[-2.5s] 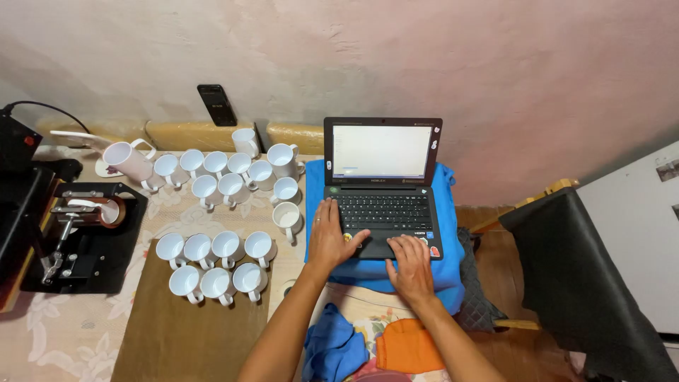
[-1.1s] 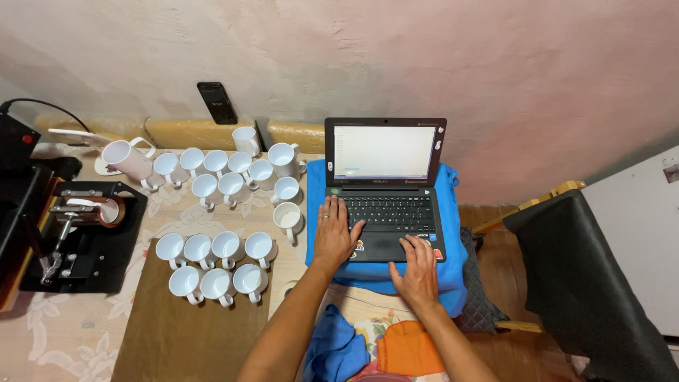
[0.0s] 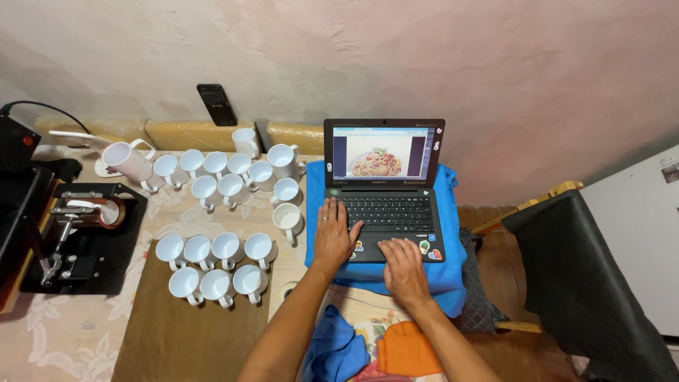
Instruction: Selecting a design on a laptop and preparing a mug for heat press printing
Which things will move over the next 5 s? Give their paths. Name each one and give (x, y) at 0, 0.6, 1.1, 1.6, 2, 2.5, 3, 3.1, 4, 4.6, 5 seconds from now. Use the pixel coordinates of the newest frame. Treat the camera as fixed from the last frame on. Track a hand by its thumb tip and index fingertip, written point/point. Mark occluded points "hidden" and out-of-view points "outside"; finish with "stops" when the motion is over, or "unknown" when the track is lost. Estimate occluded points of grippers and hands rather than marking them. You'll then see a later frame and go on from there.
left hand: (364, 222)/(342, 202) (368, 230)/(345, 210) (358, 250)/(335, 231) (355, 264)/(328, 239) (353, 264)/(322, 238) stops

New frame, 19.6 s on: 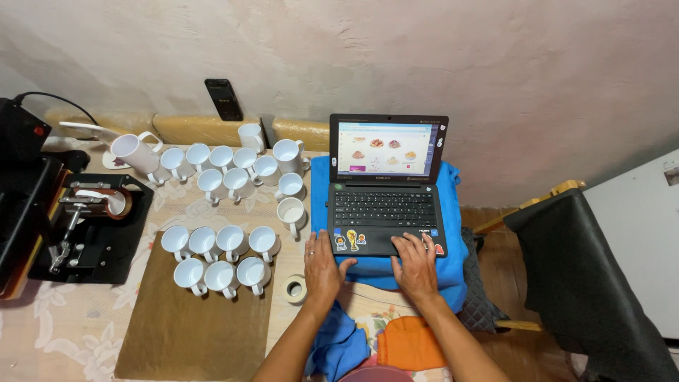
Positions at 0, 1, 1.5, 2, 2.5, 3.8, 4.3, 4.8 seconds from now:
left hand: (358, 262)/(327, 231) (359, 262)/(327, 231) (358, 263)/(326, 231) (358, 262)/(327, 231) (358, 262)/(327, 230) (375, 261)/(347, 220) (383, 242)/(361, 214) (384, 229)/(365, 205)
right hand: (393, 254)/(390, 237) (393, 254)/(390, 237) (393, 254)/(391, 234) (393, 256)/(386, 233) (393, 254)/(383, 235) (387, 256)/(391, 235) (381, 250)/(397, 220) (378, 245)/(392, 212)

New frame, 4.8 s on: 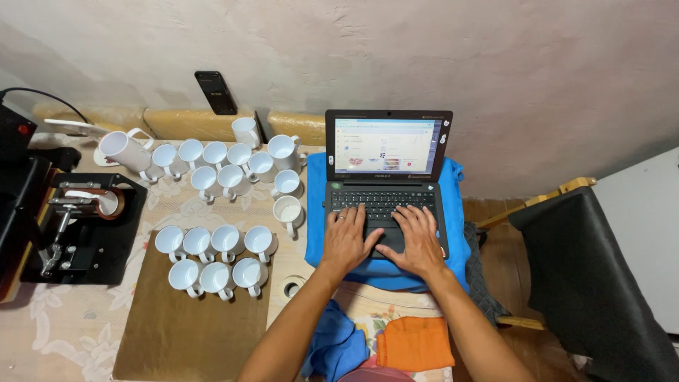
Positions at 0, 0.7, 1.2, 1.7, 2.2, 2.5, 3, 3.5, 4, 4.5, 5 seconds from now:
left hand: (382, 230)/(363, 205) (382, 230)/(361, 212) (381, 237)/(360, 216) (365, 250)/(339, 226) (364, 256)/(335, 226) (365, 256)/(335, 225) (366, 250)/(336, 222) (379, 241)/(356, 217) (383, 236)/(360, 214) (383, 230)/(365, 209) (383, 228)/(367, 214)
right hand: (376, 247)/(390, 212) (388, 243)/(405, 213) (396, 234)/(417, 213) (397, 235)/(419, 216) (400, 234)/(422, 214) (401, 233)/(422, 212) (389, 243)/(406, 218) (380, 249)/(396, 221) (386, 238)/(401, 215) (383, 238)/(398, 214) (382, 238)/(394, 212)

